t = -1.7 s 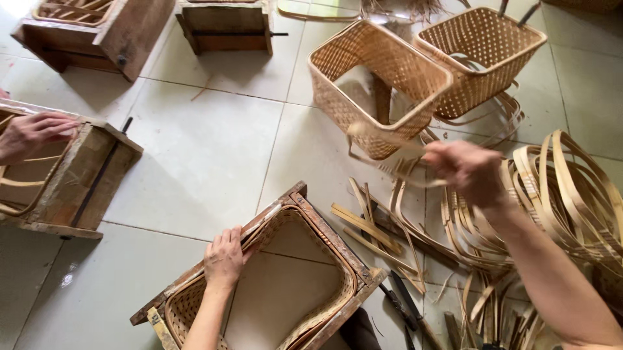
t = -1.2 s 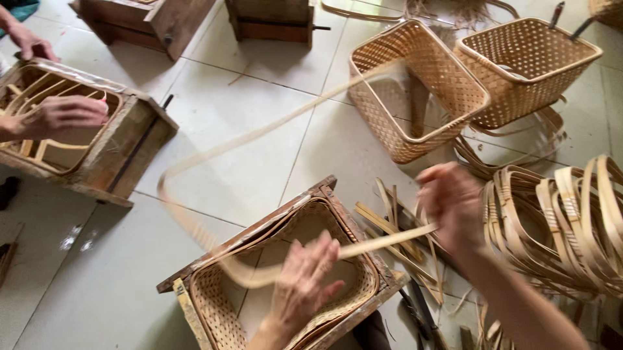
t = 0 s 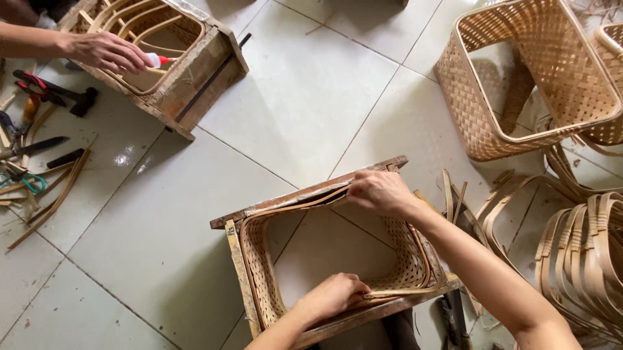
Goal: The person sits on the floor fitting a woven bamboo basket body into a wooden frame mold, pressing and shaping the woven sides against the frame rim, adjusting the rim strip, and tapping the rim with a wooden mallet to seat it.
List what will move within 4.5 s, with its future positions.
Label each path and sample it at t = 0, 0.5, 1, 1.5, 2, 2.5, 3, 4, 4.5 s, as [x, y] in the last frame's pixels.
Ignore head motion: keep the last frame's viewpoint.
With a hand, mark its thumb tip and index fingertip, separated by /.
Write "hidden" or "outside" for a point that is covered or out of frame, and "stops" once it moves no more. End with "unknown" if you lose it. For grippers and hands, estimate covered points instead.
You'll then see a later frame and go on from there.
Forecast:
bent bamboo strip: [316, 201] [342, 198] [342, 201] [338, 200] [335, 203] [322, 210] [316, 302] [319, 298] [317, 283]
left hand: [359, 299]/[366, 292] [346, 300]/[348, 293] [339, 263]/[339, 249] [304, 226]/[305, 226] [303, 234]/[306, 235] [303, 213]/[301, 226] [295, 298]/[297, 292] [296, 294]/[291, 287] [297, 292]/[293, 289]
right hand: [349, 197]/[353, 193] [379, 186]/[384, 185] [400, 194]/[382, 183] [396, 231]/[391, 210] [391, 243]/[377, 221] [346, 294]/[345, 296] [337, 292]/[342, 291] [335, 295]/[337, 288] [330, 276]/[338, 267]

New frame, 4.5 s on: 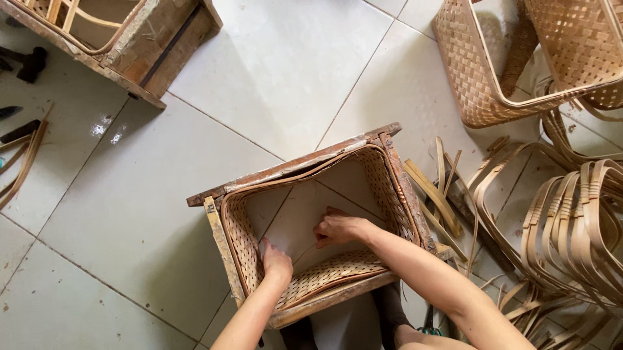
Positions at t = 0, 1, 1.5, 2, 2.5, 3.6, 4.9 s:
left hand: [284, 264]/[280, 261] [302, 181]/[299, 166] [294, 185]/[296, 173] [294, 180]/[294, 169] [293, 192]/[297, 163] [319, 313]/[321, 279] [348, 265]/[343, 224]
right hand: [317, 248]/[324, 238] [310, 184]/[301, 180] [314, 178]/[310, 172] [315, 168]/[311, 163] [321, 176]/[309, 157] [354, 304]/[344, 287] [481, 297]/[484, 291]

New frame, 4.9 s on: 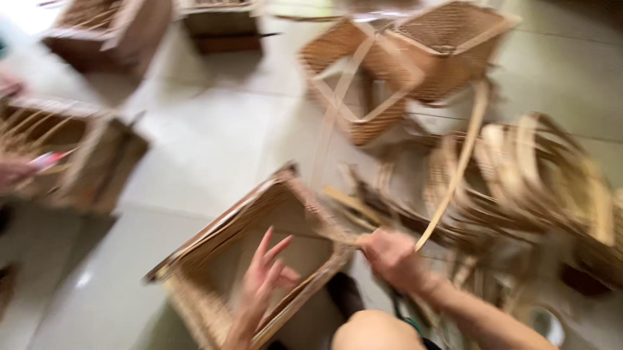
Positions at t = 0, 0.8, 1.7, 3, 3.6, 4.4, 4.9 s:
long bamboo rim strip: [419, 233] [251, 159] [231, 182] [221, 175] [227, 188] [226, 190] [232, 194]
left hand: [276, 267]/[268, 239] [216, 304]/[213, 292] [262, 341]/[238, 320] [267, 347]/[247, 335] stops
right hand: [374, 249]/[371, 242] [300, 294]/[267, 292] [274, 303]/[261, 307] [287, 167]/[291, 171] [298, 200]/[295, 189] [308, 288]/[293, 269] [351, 257]/[333, 241]

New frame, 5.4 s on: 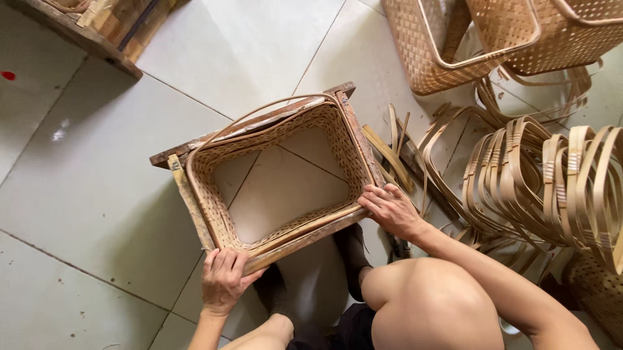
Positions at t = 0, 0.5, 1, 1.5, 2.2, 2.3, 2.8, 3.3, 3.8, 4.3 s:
long bamboo rim strip: [261, 109] [262, 111] [261, 111] [260, 110] [259, 128] [257, 132] [257, 134] [263, 116] stops
left hand: [262, 267]/[244, 253] [264, 265]/[246, 254] [264, 263]/[246, 254] [266, 261]/[249, 247] [260, 253]/[245, 243] [228, 223]/[221, 219] [281, 225]/[277, 213] [278, 245]/[281, 238] [239, 254]/[240, 243] [257, 275]/[243, 249]
right hand: [370, 213]/[361, 199] [366, 213]/[357, 201] [362, 201]/[368, 192] [383, 208]/[372, 193] [272, 126]/[275, 123] [272, 130]/[276, 126] [273, 127]/[271, 121] [313, 233]/[306, 230] [309, 230]/[304, 227] [296, 235]/[294, 231]

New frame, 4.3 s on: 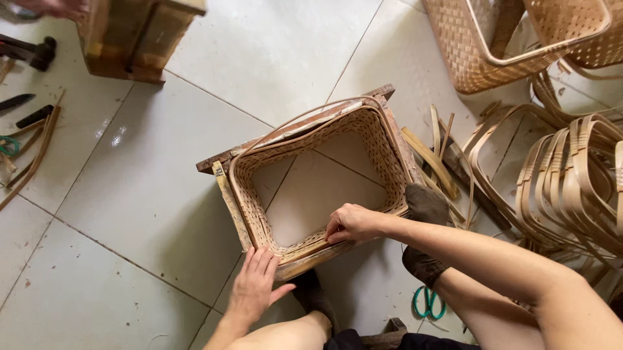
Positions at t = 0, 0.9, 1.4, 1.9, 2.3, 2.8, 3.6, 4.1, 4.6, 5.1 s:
long bamboo rim strip: [297, 119] [297, 118] [298, 117] [293, 110] [297, 115] [299, 115] [299, 116] [300, 122] [298, 138] [302, 138]
left hand: [291, 282]/[277, 255] [292, 274]/[280, 257] [297, 279]/[281, 261] [301, 277]/[284, 261] [302, 274]/[283, 260] [302, 274]/[285, 257] [301, 276]/[285, 261] [303, 280]/[285, 263] [315, 224]/[293, 197] [312, 135]/[309, 115]
right hand: [330, 243]/[328, 239] [307, 255]/[304, 252] [391, 123]/[402, 123] [398, 117]/[395, 124] [401, 122]/[401, 115] [409, 217]/[410, 206] [388, 108]/[372, 97] [434, 114]/[425, 103] [318, 126]/[315, 124] [379, 124]/[388, 114]

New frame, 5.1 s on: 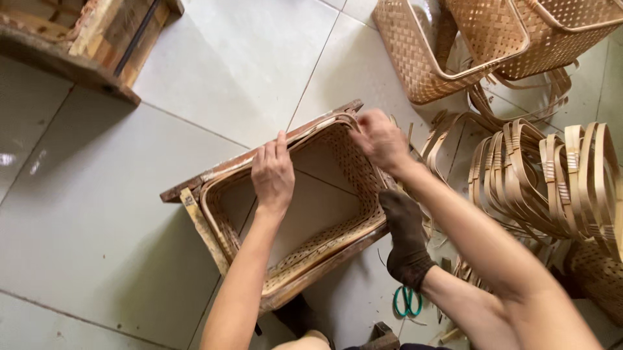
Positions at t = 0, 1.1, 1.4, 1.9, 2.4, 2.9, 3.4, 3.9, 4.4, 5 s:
long bamboo rim strip: [273, 156] [272, 157] [281, 178] [284, 189] [284, 186] [285, 181] [289, 180] [275, 181] [287, 187] [276, 168]
left hand: [283, 152]/[278, 132] [280, 142]/[283, 142] [293, 168]/[293, 173] [296, 183]/[298, 186] [293, 180]/[295, 184] [295, 175]/[296, 170] [195, 219]/[182, 216] [209, 219]/[194, 218] [217, 217]/[193, 222] [219, 216]/[194, 222]
right hand: [347, 138]/[354, 128] [372, 159]/[373, 155] [371, 159]/[372, 155] [367, 157]/[371, 155] [342, 137]/[360, 121] [345, 126]/[356, 112] [291, 194]/[283, 173] [267, 187]/[269, 183] [275, 192]/[282, 192] [265, 173]/[268, 176]

